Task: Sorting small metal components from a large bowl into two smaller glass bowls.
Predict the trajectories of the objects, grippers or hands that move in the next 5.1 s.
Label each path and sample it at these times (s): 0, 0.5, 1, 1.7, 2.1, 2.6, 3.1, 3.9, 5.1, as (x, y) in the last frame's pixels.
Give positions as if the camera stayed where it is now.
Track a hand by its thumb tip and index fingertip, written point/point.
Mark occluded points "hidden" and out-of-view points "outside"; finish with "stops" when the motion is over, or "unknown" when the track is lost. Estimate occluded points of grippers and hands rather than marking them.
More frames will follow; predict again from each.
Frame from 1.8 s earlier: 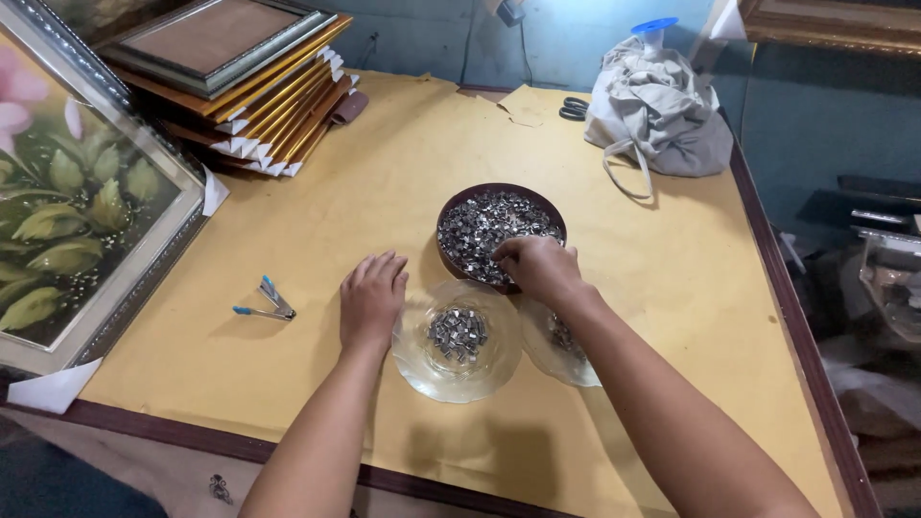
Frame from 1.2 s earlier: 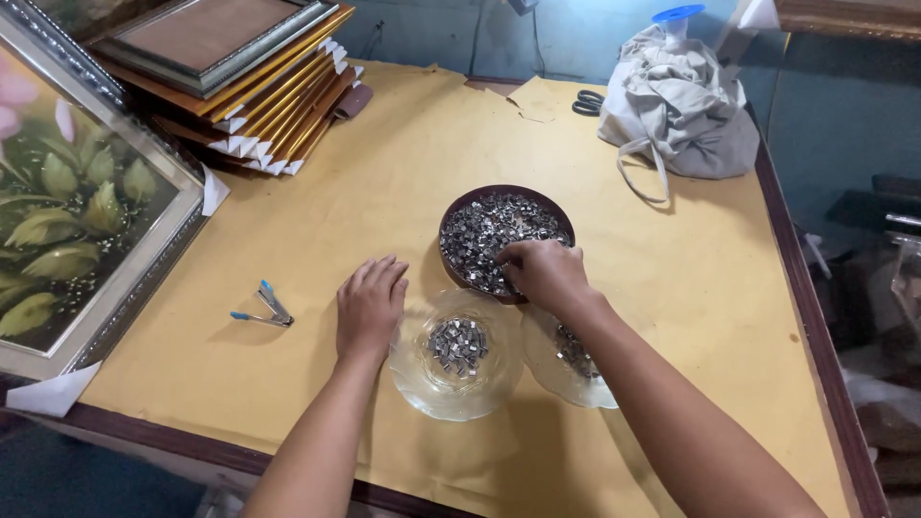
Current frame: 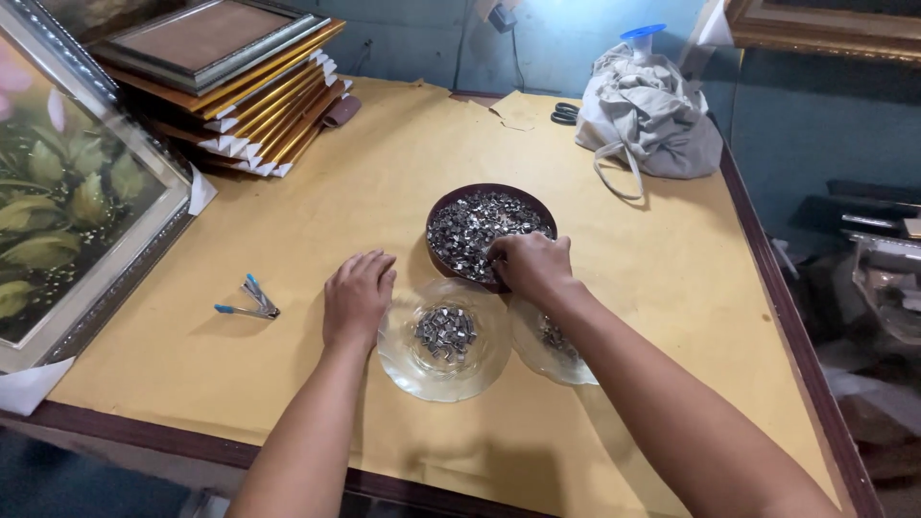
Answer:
small metal piece: hidden hidden hidden (488, 263) (492, 259) (536, 264) hidden hidden hidden
left hand: (392, 268)/(391, 258) (392, 272)/(390, 261) (392, 274)/(390, 263) (395, 273)/(389, 260) (395, 270)/(389, 257) (401, 274)/(390, 258) stops
right hand: (501, 265)/(493, 260) (495, 269)/(489, 262) (495, 264)/(487, 261) (493, 260)/(484, 256) (500, 259)/(492, 255) (550, 268)/(538, 258) (587, 277)/(579, 269) (529, 265)/(528, 262) (492, 271)/(498, 269)

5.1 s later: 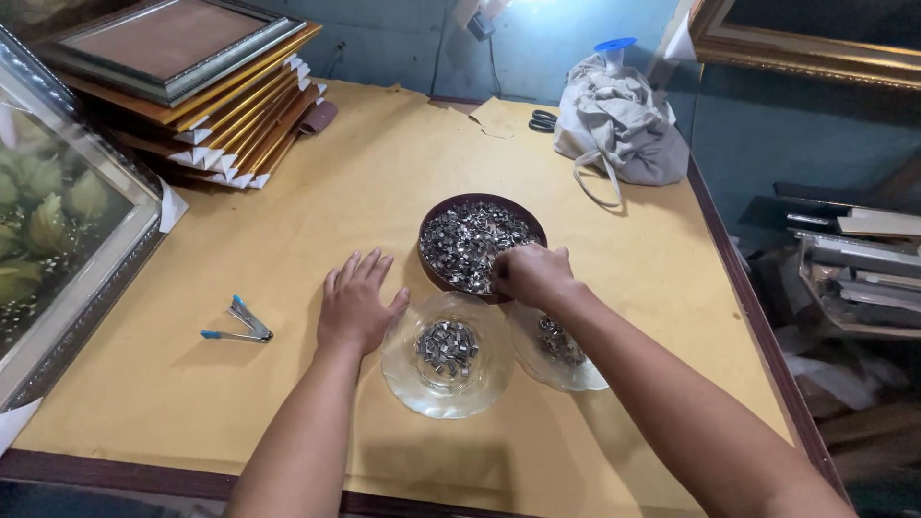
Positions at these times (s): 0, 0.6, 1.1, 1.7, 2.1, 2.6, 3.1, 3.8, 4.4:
small metal piece: hidden (505, 263) (508, 264) (475, 303) (471, 317) hidden hidden hidden hidden
small metal piece: hidden hidden hidden hidden hidden hidden (500, 270) (481, 284) hidden
right hand: (492, 284)/(496, 281) (507, 269)/(512, 261) (509, 271)/(504, 262) (484, 307)/(481, 298) (480, 328)/(470, 314) (484, 299)/(481, 288) (504, 274)/(499, 268) (490, 290)/(487, 277) (517, 278)/(514, 272)

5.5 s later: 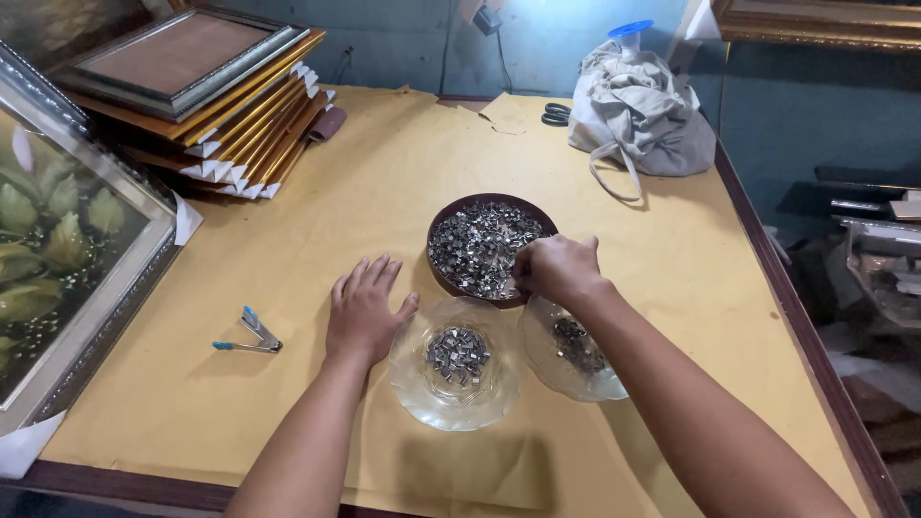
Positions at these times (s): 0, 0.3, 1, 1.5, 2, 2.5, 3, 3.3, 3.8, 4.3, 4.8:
small metal piece: hidden hidden hidden hidden hidden hidden hidden (508, 267) (550, 270) hidden hidden
right hand: (519, 280)/(516, 279) (523, 272)/(518, 273) (513, 290)/(510, 288) (487, 287)/(490, 278) (523, 256)/(523, 249) (500, 284)/(502, 281) (501, 283)/(506, 282) (511, 269)/(512, 267) (553, 276)/(550, 268) (615, 281)/(601, 287) (594, 301)/(587, 302)

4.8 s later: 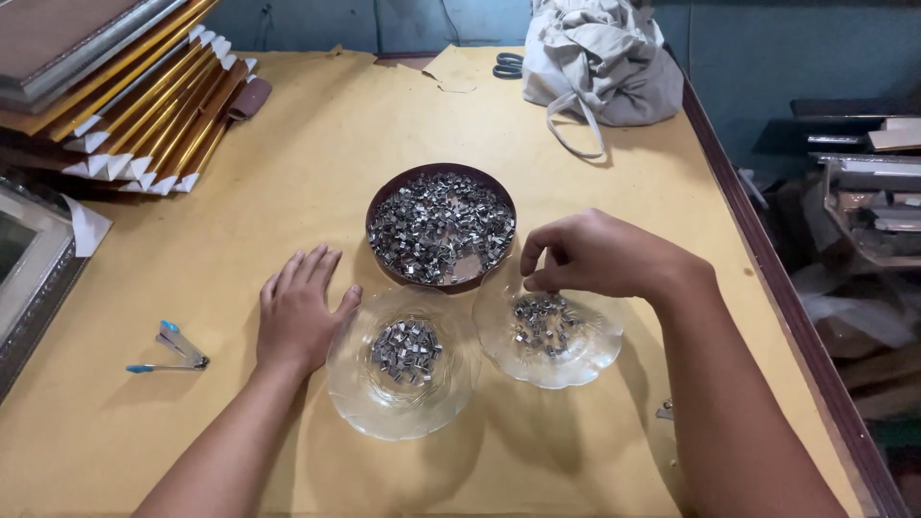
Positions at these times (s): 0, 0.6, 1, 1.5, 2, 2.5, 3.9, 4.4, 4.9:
small metal piece: hidden (538, 307) (440, 304) hidden hidden hidden hidden hidden hidden
small metal piece: hidden hidden hidden hidden hidden hidden (441, 264) (390, 275) hidden
right hand: (537, 286)/(532, 286) (539, 301)/(539, 296) (450, 318)/(447, 310) (466, 244)/(471, 233) (431, 260)/(445, 255) (439, 244)/(443, 239) (442, 266)/(444, 260) (405, 277)/(401, 268) (453, 262)/(444, 255)

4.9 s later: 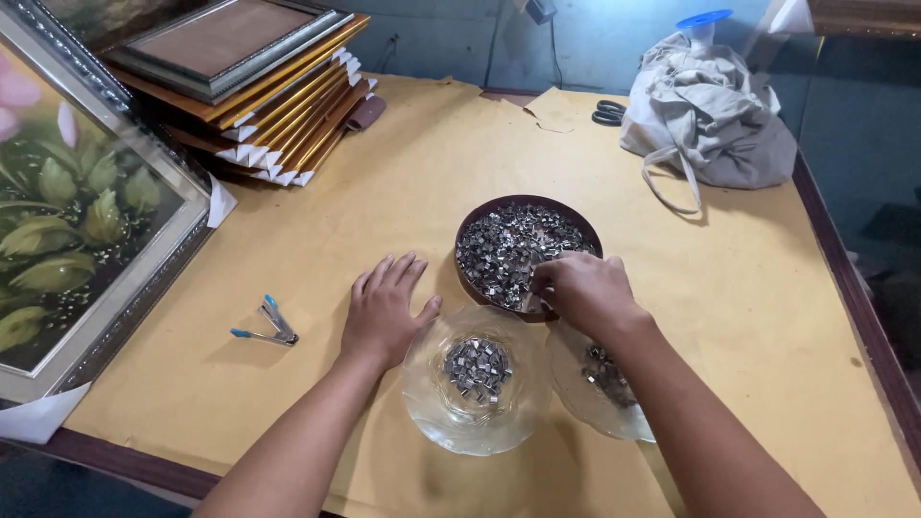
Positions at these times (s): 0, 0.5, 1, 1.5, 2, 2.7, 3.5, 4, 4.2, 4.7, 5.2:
right hand: (541, 294)/(531, 285) (536, 299)/(530, 293) (500, 292)/(497, 291) (541, 293)/(520, 289) (555, 286)/(533, 282) (534, 303)/(533, 298) (536, 282)/(539, 275) (539, 300)/(535, 296) (537, 297)/(533, 292) (532, 276)/(534, 271) (533, 298)/(529, 291)

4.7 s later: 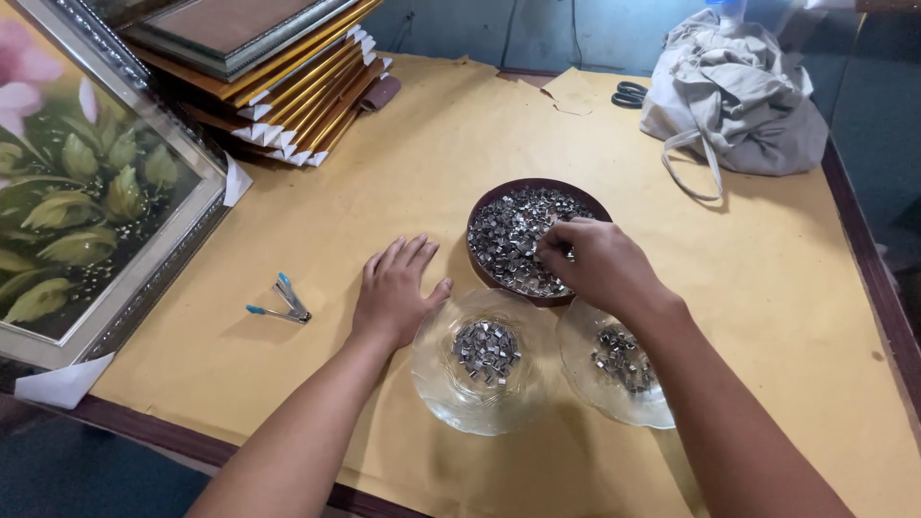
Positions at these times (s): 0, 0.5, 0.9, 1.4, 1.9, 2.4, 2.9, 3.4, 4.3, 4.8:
right hand: (544, 258)/(547, 254) (545, 282)/(541, 274) (548, 276)/(547, 271) (533, 271)/(535, 265) (546, 247)/(543, 237) (564, 273)/(554, 269) (558, 278)/(556, 271) (550, 282)/(553, 277) (545, 279)/(545, 275) (519, 272)/(518, 271)

